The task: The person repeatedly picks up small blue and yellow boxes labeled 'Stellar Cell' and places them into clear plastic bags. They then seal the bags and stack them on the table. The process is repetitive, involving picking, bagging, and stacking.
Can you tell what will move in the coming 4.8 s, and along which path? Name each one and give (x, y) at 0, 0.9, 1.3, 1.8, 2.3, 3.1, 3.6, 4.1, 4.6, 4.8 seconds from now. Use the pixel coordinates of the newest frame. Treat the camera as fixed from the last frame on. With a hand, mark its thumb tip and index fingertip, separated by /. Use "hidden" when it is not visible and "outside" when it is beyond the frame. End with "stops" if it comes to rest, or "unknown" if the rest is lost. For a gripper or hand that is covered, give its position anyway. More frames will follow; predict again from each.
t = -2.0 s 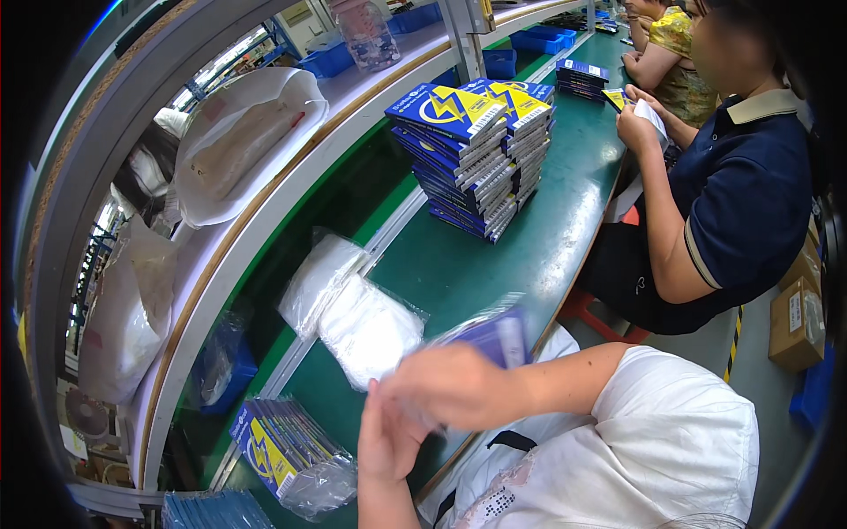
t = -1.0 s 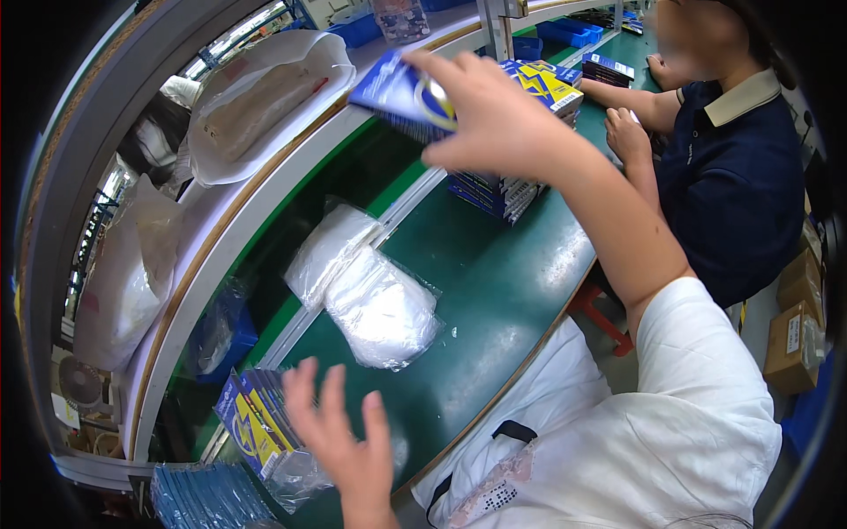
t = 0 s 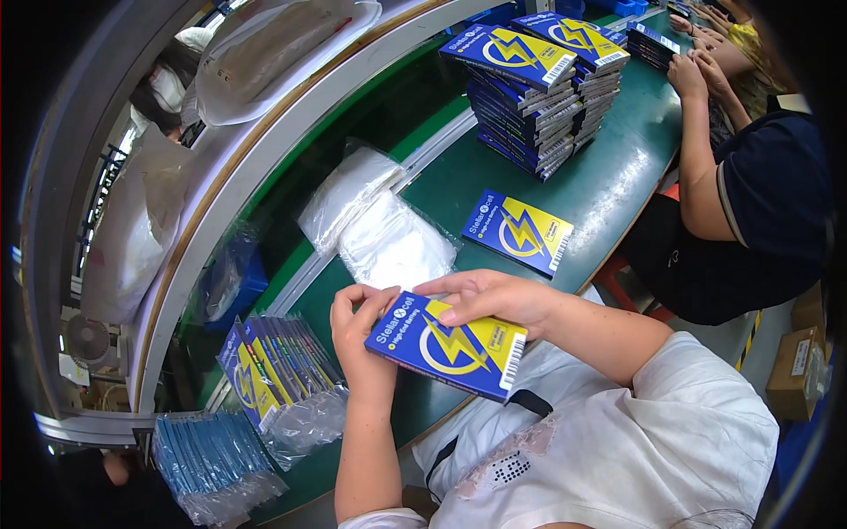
blue and yellow Stellar Cell box: (447, 344) (423, 325) (433, 228) (278, 348) (243, 374) (252, 357) (246, 361) stops
blue and yellow Stellar Cell box: (517, 233) (517, 233) (517, 233) (517, 233) (517, 233) (517, 233) (517, 233) (513, 257) (497, 348) (477, 360)
clear plastic bag: (397, 251) (394, 284) (435, 245) (283, 360) (248, 383) (258, 367) (251, 371) stops
left hand: (390, 304)/(391, 290) (397, 306)/(395, 286) (419, 329)/(453, 297) (301, 403)/(248, 350) (215, 389)/(199, 367) (205, 351)/(254, 340) (209, 448)/(203, 415) (419, 325)/(423, 304) stops
right hand: (444, 317)/(418, 298) (426, 315)/(440, 321) (468, 288)/(441, 248) (447, 468)/(386, 452) (330, 381)/(324, 343) (264, 295)/(269, 330) (402, 335)/(390, 282) (504, 274)/(508, 215) (499, 328)/(470, 310) (479, 338)/(445, 312)

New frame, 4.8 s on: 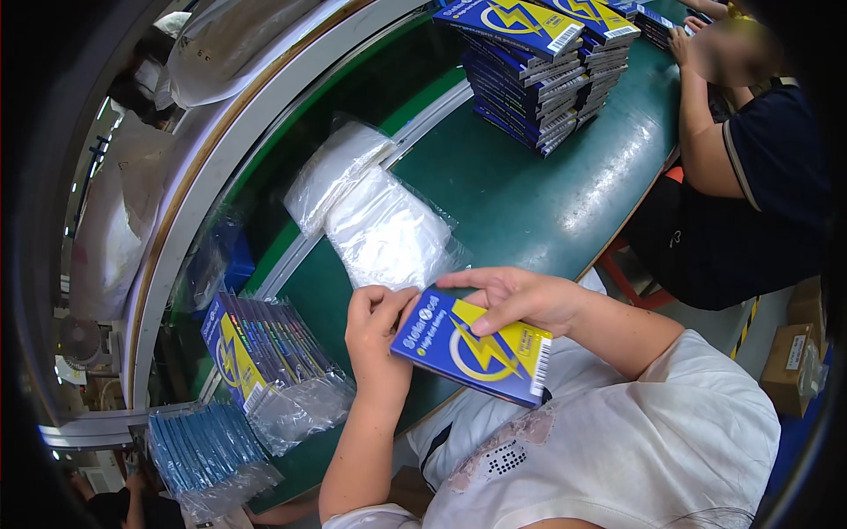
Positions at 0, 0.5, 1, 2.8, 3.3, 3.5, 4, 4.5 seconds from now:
blue and yellow Stellar Cell box: (472, 348) (476, 348) (479, 320) (223, 345) (239, 341) (234, 350) (224, 367) (219, 375)
row of bagged blue and yellow boxes: (278, 368) (278, 368) (278, 368) (278, 368) (287, 364) (289, 373) (272, 381) (264, 383)
clear plastic bag: (390, 238) (388, 241) (387, 240) (230, 351) (245, 350) (240, 357) (229, 375) (224, 383)
left hand: (410, 305)/(410, 293) (415, 305)/(408, 294) (398, 313)/(393, 301) (273, 371)/(217, 351) (197, 354)/(248, 342) (194, 343)/(247, 326) (186, 368)/(235, 349) (179, 496)/(159, 454)
right hand: (475, 325)/(438, 296) (477, 326)/(443, 297) (468, 308)/(447, 267) (399, 419)/(369, 397) (254, 297)/(290, 299) (229, 301)/(274, 315) (233, 311)/(254, 328) (660, 94)/(632, 99)

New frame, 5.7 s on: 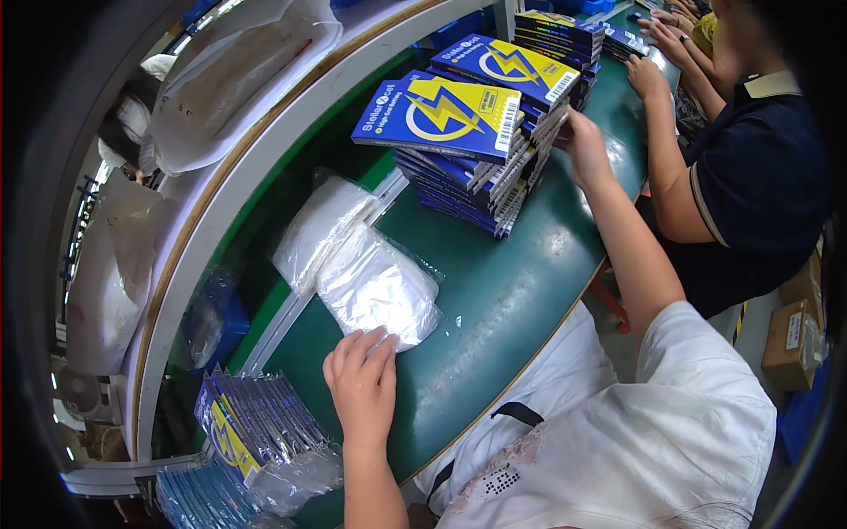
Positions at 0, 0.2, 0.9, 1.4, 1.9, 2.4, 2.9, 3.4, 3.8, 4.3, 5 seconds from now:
blue and yellow Stellar Cell box: (439, 116) (436, 120) (499, 271) (433, 357) (423, 338) (372, 327) (381, 379) (311, 413) (302, 418) stops
blue and yellow Stellar Cell box: (507, 69) (503, 71) (503, 71) (503, 71) (503, 71) (503, 71) (503, 71) (480, 44) (508, 227) (427, 348) (433, 344)
clear plastic bag: (379, 288) (379, 288) (378, 295) (367, 295) (376, 305) (369, 327) (383, 397) (312, 420) (303, 427) stops
left hand: (390, 356)/(389, 342) (383, 348)/(383, 337) (373, 336)/(372, 319) (373, 344)/(372, 333) (386, 354)/(373, 334) (387, 360)/(400, 328) (364, 405)/(359, 366) (389, 371)/(369, 340) (369, 344)/(369, 322) (362, 347)/(356, 336) (358, 343)/(355, 332)
right hand: (561, 105)/(544, 105) (577, 70)/(582, 33) (491, 208)/(452, 263) (434, 338)/(399, 311) (429, 319)/(436, 310) (420, 352)/(378, 260) (412, 429)/(382, 431) (481, 73)/(496, 17) (509, 169)/(455, 241) (431, 337)/(392, 317) (433, 333)/(403, 307)

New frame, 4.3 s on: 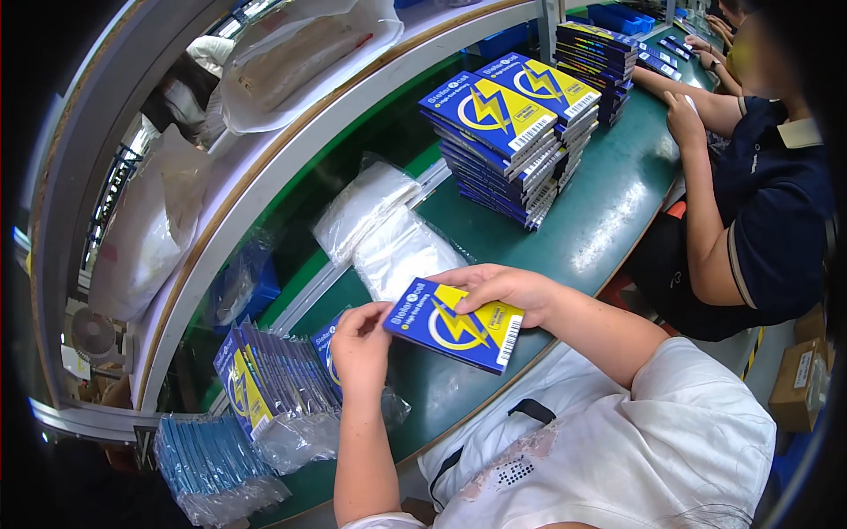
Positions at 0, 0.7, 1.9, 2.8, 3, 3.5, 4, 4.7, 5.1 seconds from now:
blue and yellow Stellar Cell box: (454, 324) (461, 322) (450, 320) (333, 362) stops
blue and yellow Stellar Cell box: (488, 114) (488, 114) (488, 114) (469, 110) (462, 119) (454, 329) (460, 320) (408, 317) (491, 299)
clear plastic bag: (408, 259) (405, 262) (445, 329) (335, 370) stops
clear plastic bag: hidden hidden (404, 268) (404, 268) (408, 268) (401, 255) (402, 264) (377, 298) (484, 306)
left hand: (392, 318)/(388, 307) (389, 313)/(388, 302) (391, 352)/(423, 335) (417, 334)/(413, 313) (408, 318)/(412, 300) (401, 307)/(401, 292) (394, 317)/(392, 303) (386, 322)/(397, 301) (390, 338)/(455, 336)
right hand: (460, 311)/(425, 291) (462, 308)/(436, 283) (422, 421)/(391, 408) (441, 144)/(461, 98) (464, 153)/(452, 110) (456, 293)/(436, 295) (453, 297)/(440, 283) (440, 351)/(423, 257) (424, 362)/(409, 354)

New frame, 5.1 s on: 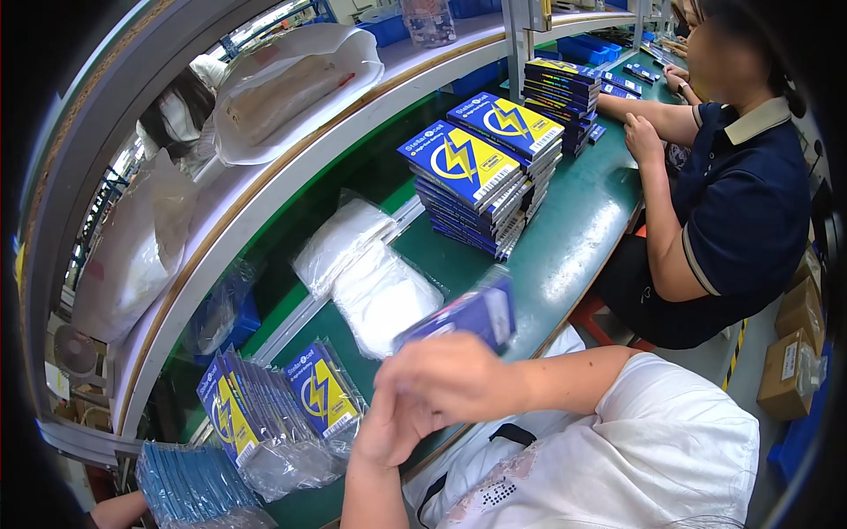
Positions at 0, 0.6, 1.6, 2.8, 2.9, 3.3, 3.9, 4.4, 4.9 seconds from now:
blue and yellow Stellar Cell box: (463, 321) (308, 372) (312, 390) (312, 390) (312, 390) (312, 390) hidden hidden hidden
blue and yellow Stellar Cell box: (459, 161) (459, 161) (438, 363) (388, 316) (394, 267) (444, 351) (308, 384) (306, 393) (306, 393)
blue and yellow Stellar Cell box: hidden hidden (457, 169) (457, 169) (457, 169) (457, 169) (457, 169) (453, 152) (446, 361)
clear plastic bag: (457, 325) (312, 380) (316, 398) (316, 398) (316, 398) (316, 398) hidden hidden hidden
clear plastic bag: (386, 298) (386, 298) (382, 293) (377, 312) (392, 285) (431, 356) (312, 391) (309, 400) (309, 400)
left hand: (369, 366)/(432, 361) (345, 396)/(300, 368) (378, 345)/(378, 329) (384, 341)/(391, 324) (407, 346)/(424, 328) (384, 362)/(424, 339) (355, 402)/(314, 371) (386, 343)/(383, 327) (385, 340)/(381, 332)
right hand: (404, 383)/(389, 376) (377, 313)/(361, 273) (442, 337)/(416, 331) (422, 364)/(401, 273) (427, 332)/(404, 279) (425, 431)/(395, 433) (455, 249)/(433, 213) (459, 193)/(454, 126) (447, 337)/(419, 339)

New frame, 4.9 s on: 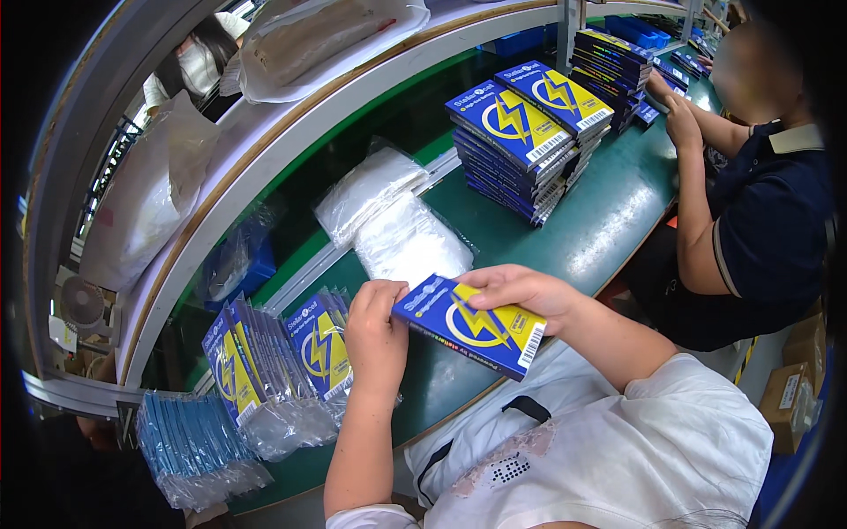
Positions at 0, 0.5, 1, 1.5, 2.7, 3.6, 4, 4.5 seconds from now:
blue and yellow Stellar Cell box: (470, 325) (472, 322) (456, 310) (466, 315) (400, 311) (316, 337) (315, 348) (315, 348)
blue and yellow Stellar Cell box: (510, 122) (510, 122) (510, 122) (510, 122) (510, 122) (510, 122) (480, 131) (476, 154)
clear plastic bag: (412, 245) (410, 249) (409, 247) (409, 245) (391, 301) (320, 345) (319, 357) (319, 357)
left hand: (407, 296)/(404, 287) (397, 304)/(393, 294) (391, 313)/(384, 293) (390, 287)/(389, 276) (390, 326)/(398, 299) (353, 355)/(309, 333) (413, 313)/(420, 299) (401, 295)/(399, 278)
right hand: (474, 300)/(443, 299) (465, 307)/(442, 277) (457, 294)/(447, 267) (464, 299)/(444, 275) (452, 338)/(429, 266) (478, 175)/(468, 141) (487, 161)/(481, 117) (474, 172)/(471, 88)

